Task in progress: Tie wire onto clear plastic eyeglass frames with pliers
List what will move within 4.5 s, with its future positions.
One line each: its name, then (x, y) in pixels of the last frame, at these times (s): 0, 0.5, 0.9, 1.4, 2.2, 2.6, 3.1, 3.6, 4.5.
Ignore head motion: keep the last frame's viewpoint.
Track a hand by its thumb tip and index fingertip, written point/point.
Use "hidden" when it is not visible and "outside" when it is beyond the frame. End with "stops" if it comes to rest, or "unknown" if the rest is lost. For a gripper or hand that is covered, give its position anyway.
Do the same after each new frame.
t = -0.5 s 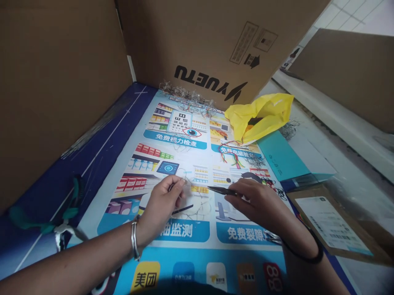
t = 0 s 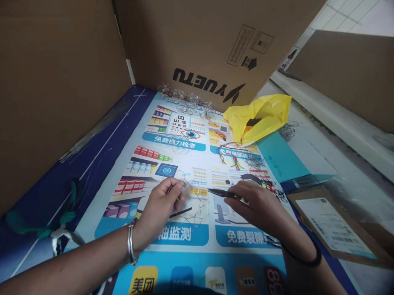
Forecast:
needle-nose pliers with black and yellow handles: (225, 193) (217, 197) (213, 196) (214, 196) (214, 196) (211, 199) (209, 200) (208, 200) (209, 204)
thin silver wire frame with loops: (190, 195) (195, 209) (195, 210) (196, 209) (196, 210) (195, 213) (193, 218) (193, 219) (193, 223)
left hand: (184, 184)/(186, 189) (188, 189)/(189, 195) (191, 191)/(190, 202) (191, 191)/(191, 193) (194, 192)/(186, 195) (192, 196)/(187, 190) (193, 200)/(185, 197) (194, 200)/(188, 196) (193, 196)/(190, 200)
right hand: (229, 198)/(230, 200) (218, 200)/(221, 201) (213, 200)/(217, 201) (214, 200)/(219, 202) (214, 200)/(220, 204) (213, 202)/(218, 205) (211, 203)/(216, 206) (210, 204)/(214, 206) (213, 209)/(214, 207)

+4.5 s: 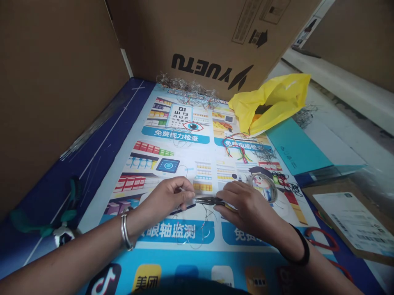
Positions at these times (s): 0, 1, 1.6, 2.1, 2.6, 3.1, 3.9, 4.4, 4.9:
thin silver wire frame with loops: (196, 221) (196, 220) (196, 222) (194, 224) (193, 224) (191, 222) (187, 225) (187, 226) (189, 222)
left hand: (195, 192)/(193, 196) (195, 195)/(193, 200) (194, 197)/(193, 202) (194, 200)/(194, 201) (195, 200)/(193, 192) (196, 199)/(190, 191) (198, 202)/(192, 193) (196, 202)/(192, 194) (196, 198)/(191, 192)
right hand: (218, 206)/(219, 203) (216, 206)/(218, 206) (215, 209)/(215, 208) (215, 212)/(213, 211) (213, 210)/(217, 214) (210, 208)/(216, 212) (213, 211)/(210, 208) (212, 210)/(211, 209) (210, 205)/(215, 209)

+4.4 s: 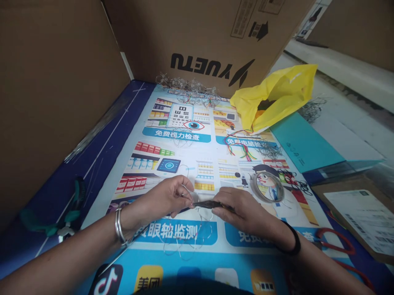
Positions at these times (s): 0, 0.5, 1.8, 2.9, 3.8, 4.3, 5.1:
left hand: (197, 202)/(193, 194) (197, 197)/(192, 191) (195, 198)/(189, 202) (191, 208)/(193, 210) stops

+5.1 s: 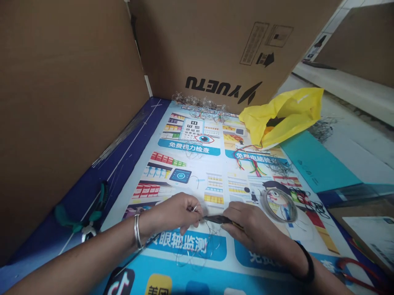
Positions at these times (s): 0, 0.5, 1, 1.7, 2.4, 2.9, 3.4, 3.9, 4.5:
needle-nose pliers with black and yellow handles: (222, 220) (217, 184) (208, 183) (220, 194) (222, 194) (220, 199) (222, 202) (223, 202) (221, 198)
thin silver wire frame with loops: (196, 238) (204, 250) (203, 248) (207, 227) (210, 230) (208, 235) (207, 235) (209, 237) (207, 231)
left hand: (200, 218)/(201, 223) (203, 235)/(207, 243) (204, 233)/(209, 238) (208, 204)/(204, 210) (204, 204)/(203, 207) (204, 208)/(205, 213) (204, 204)/(205, 209) (201, 212)/(204, 215) (203, 201)/(203, 206)
right hand: (225, 225)/(227, 226) (218, 187)/(223, 188) (213, 186)/(215, 188) (229, 197)/(228, 197) (223, 199)/(227, 204) (222, 205)/(225, 211) (222, 207)/(227, 216) (224, 207)/(224, 212) (220, 202)/(229, 212)

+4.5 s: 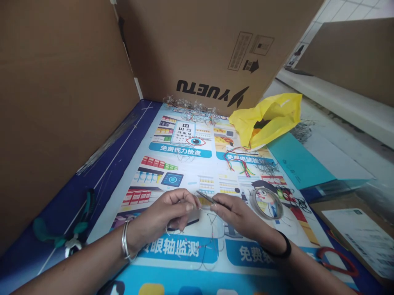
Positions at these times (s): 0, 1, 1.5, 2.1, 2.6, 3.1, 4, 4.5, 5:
needle-nose pliers with black and yellow handles: (212, 200) (214, 200) (216, 197) (209, 210) (211, 210) (213, 203) (216, 199) (216, 207) (213, 208)
thin silver wire frame with loops: (199, 234) (198, 226) (197, 226) (192, 237) (192, 238) (196, 226) (196, 223) stops
left hand: (194, 204)/(194, 209) (196, 209)/(198, 212) (193, 196)/(192, 207) (194, 201)/(186, 217) (195, 200)/(187, 216) (196, 204)/(196, 211) (194, 199)/(191, 209) (192, 198)/(188, 204) (193, 203)/(190, 210)
right hand: (212, 204)/(220, 213) (213, 205)/(216, 207) (217, 202)/(219, 204) (210, 214)/(212, 212) (211, 215)/(214, 214) (213, 209)/(216, 212) (217, 205)/(218, 203) (219, 211)/(222, 211) (214, 212)/(218, 211)

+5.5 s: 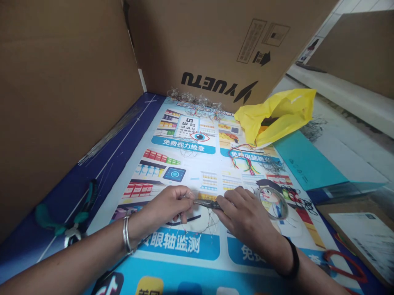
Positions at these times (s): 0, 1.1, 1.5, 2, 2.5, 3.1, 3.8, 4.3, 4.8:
needle-nose pliers with black and yellow handles: (214, 204) (215, 204) (214, 205) (213, 205) (213, 205) (213, 205) (225, 201) (216, 206) (214, 208)
right hand: (216, 209)/(219, 206) (216, 208)/(218, 205) (216, 209)/(219, 206) (215, 210)/(218, 208) (215, 210)/(219, 210) (215, 210)/(220, 209) (229, 206)/(232, 204) (218, 211)/(223, 209) (216, 213)/(221, 211)

